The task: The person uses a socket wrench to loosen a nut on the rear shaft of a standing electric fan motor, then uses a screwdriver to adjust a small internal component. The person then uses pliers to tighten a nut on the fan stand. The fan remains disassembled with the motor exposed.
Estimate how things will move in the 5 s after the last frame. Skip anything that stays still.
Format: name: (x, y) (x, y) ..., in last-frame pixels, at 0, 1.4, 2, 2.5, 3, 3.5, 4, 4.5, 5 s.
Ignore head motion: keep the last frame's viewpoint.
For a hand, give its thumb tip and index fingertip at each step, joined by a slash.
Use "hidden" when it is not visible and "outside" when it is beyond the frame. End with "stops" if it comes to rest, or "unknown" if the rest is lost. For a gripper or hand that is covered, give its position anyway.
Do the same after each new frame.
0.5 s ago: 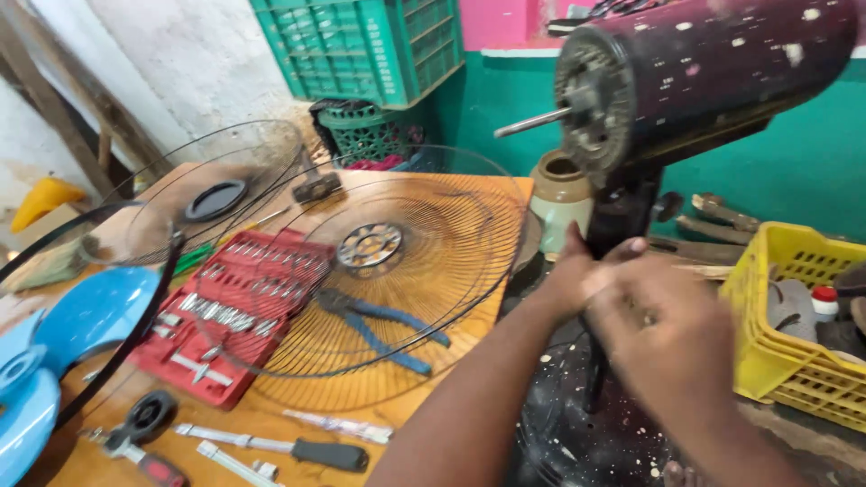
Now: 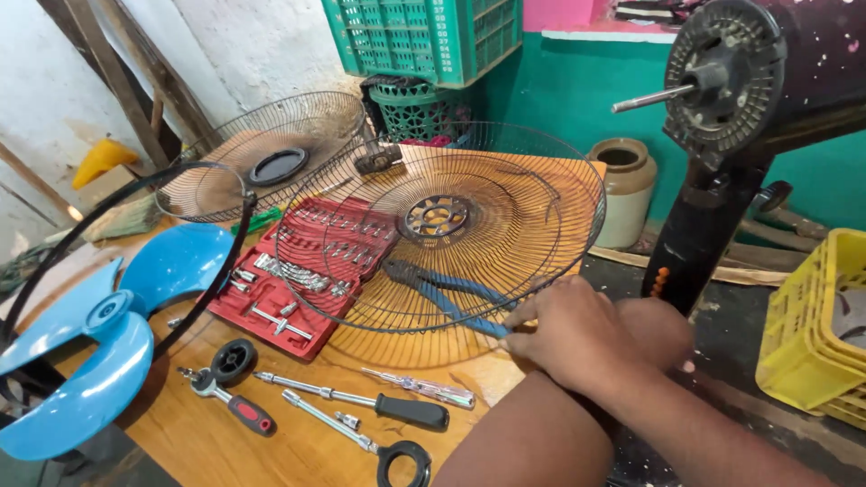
blue-handled pliers: (444, 292) (837, 300) (780, 257) (797, 254) (743, 252) (739, 245) (784, 241) (851, 235) (848, 238)
black paint-speckled pedestal fan body: (731, 160) (713, 166) stops
left hand: (591, 310)/(569, 311) outside (830, 245)/(795, 257) (796, 292)/(773, 262) (734, 264)/(704, 269) (751, 253)/(720, 274) (789, 254)/(749, 289) (832, 251)/(802, 298) (799, 248)/(830, 291)
right hand: (510, 347)/(510, 323) outside/(860, 354) (771, 319)/(781, 294) (772, 303)/(790, 262) (737, 278)/(743, 261) (736, 260)/(722, 249) (754, 298)/(774, 253) (832, 332)/outside (831, 350)/outside

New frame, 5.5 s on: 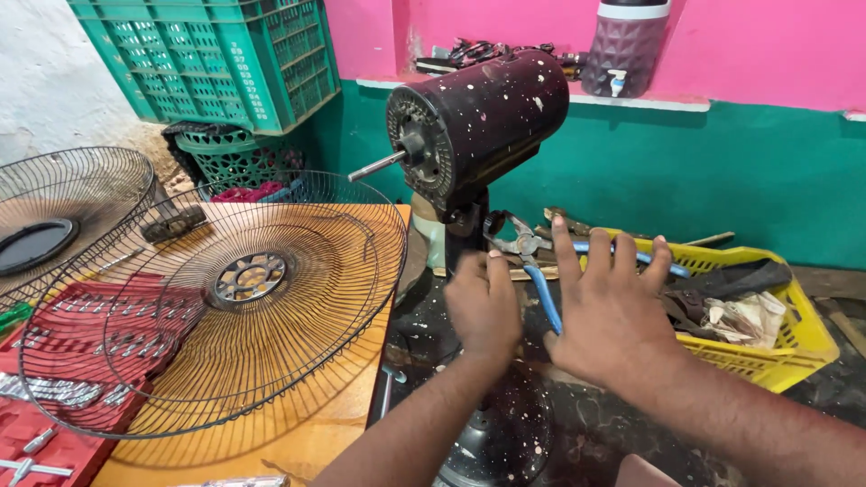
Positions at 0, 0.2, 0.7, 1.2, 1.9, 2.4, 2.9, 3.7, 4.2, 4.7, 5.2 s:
blue-handled pliers: (548, 258) (547, 262) (546, 291) (571, 319) (521, 241) (546, 238) (468, 307) (280, 418) (279, 404) stops
black paint-speckled pedestal fan body: (464, 206) (462, 207) (475, 212) (480, 216) (490, 209) (499, 215) (501, 207) (504, 205) (507, 202) (493, 211) (490, 215)
left hand: (495, 259)/(495, 267) (489, 269)/(422, 231) (492, 285)/(457, 251) (503, 289)/(460, 258) (506, 289)/(460, 252) (496, 302)/(463, 250) (498, 289)/(461, 247) (515, 294)/(461, 248) (521, 291)/(462, 251) (504, 291)/(452, 254) (507, 295)/(447, 250)
right hand: (555, 334)/(570, 232) (560, 336)/(565, 225) (569, 342)/(561, 267) (552, 339)/(546, 314) (495, 235)/(526, 234) (512, 242)/(524, 224) (440, 313)/(445, 278) (324, 427)/(334, 379) (389, 349)/(389, 331) (484, 230)/(505, 200) (495, 227)/(520, 211)

